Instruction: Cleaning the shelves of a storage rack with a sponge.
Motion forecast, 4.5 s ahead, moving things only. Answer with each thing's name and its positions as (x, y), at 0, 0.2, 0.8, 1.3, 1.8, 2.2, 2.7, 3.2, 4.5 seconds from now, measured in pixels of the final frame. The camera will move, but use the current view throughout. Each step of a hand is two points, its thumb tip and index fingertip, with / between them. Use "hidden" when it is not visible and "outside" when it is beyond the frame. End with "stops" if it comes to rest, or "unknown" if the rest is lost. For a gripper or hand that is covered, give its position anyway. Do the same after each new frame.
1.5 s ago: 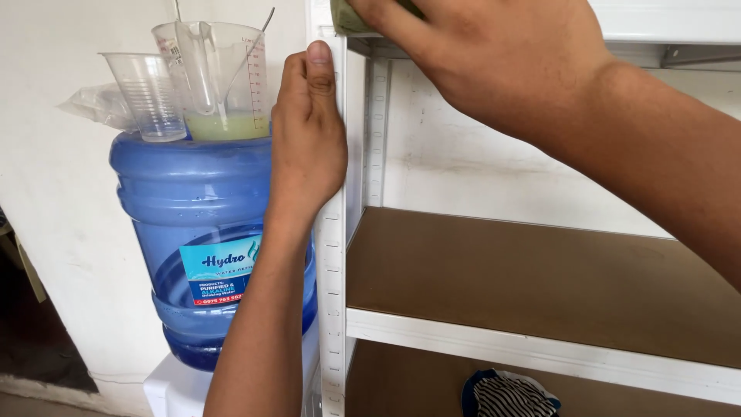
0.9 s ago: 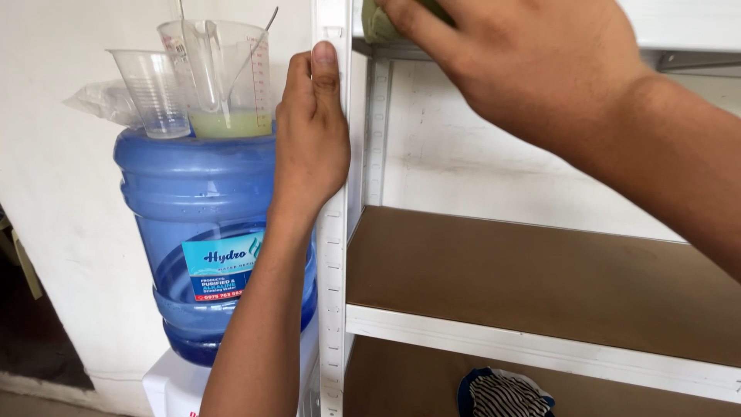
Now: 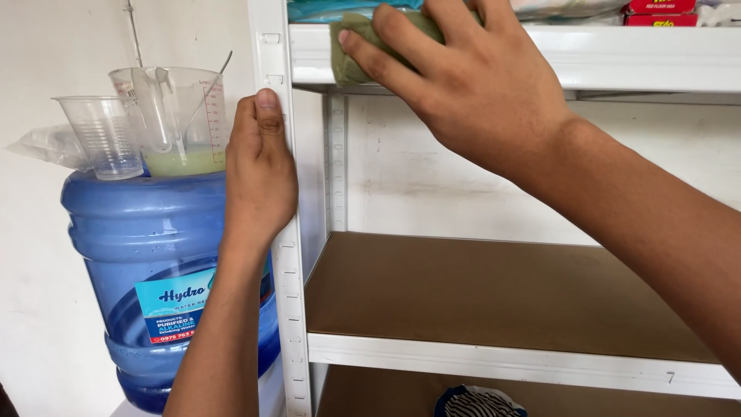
olive green sponge: (382, 49) (404, 52) (542, 63) (322, 3) (345, 36) (423, 54) (548, 76) (666, 87) outside
left hand: (266, 97)/(287, 132) (267, 99)/(288, 132) (249, 94)/(275, 140) (253, 92)/(277, 119) (247, 90)/(275, 113) (247, 94)/(274, 134) (278, 105)/(271, 136) (290, 114)/(277, 140) (599, 80)/(611, 20)
right hand: (396, 53)/(350, 24) (425, 55)/(375, 25) (576, 75)/(517, 33) (350, 42)/outside (369, 54)/(320, 20) (444, 70)/(402, 37) (566, 88)/(534, 60) (709, 102)/(666, 70) outside

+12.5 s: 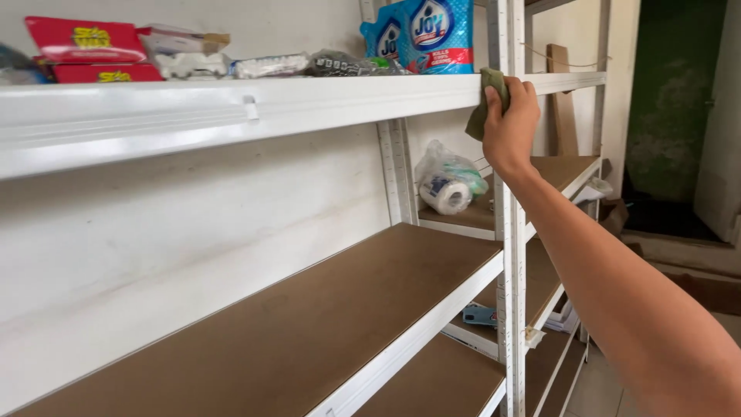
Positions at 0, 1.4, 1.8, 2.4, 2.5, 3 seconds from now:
olive green sponge: (487, 104) (307, 130) (329, 136) (392, 104) (378, 108) (279, 107)
right hand: (490, 89)/(495, 83) (300, 130)/(295, 97) (375, 123)/(311, 89) (352, 281)/(341, 262) (352, 307)/(339, 277) (353, 309)/(346, 300)

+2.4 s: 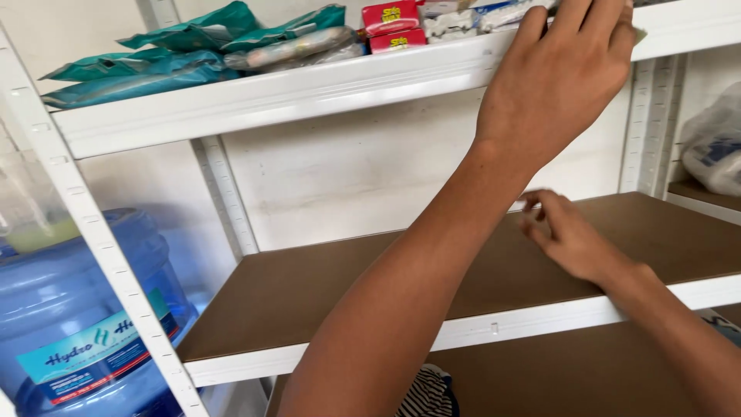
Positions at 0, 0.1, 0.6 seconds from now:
olive green sponge: (619, 37) (593, 44) (463, 58)
left hand: (596, 19)/(591, 28) (579, 22)/(569, 46) (453, 52)/(456, 32)
right hand: (526, 229)/(523, 207) (520, 252)/(518, 222) (523, 256)/(522, 247)

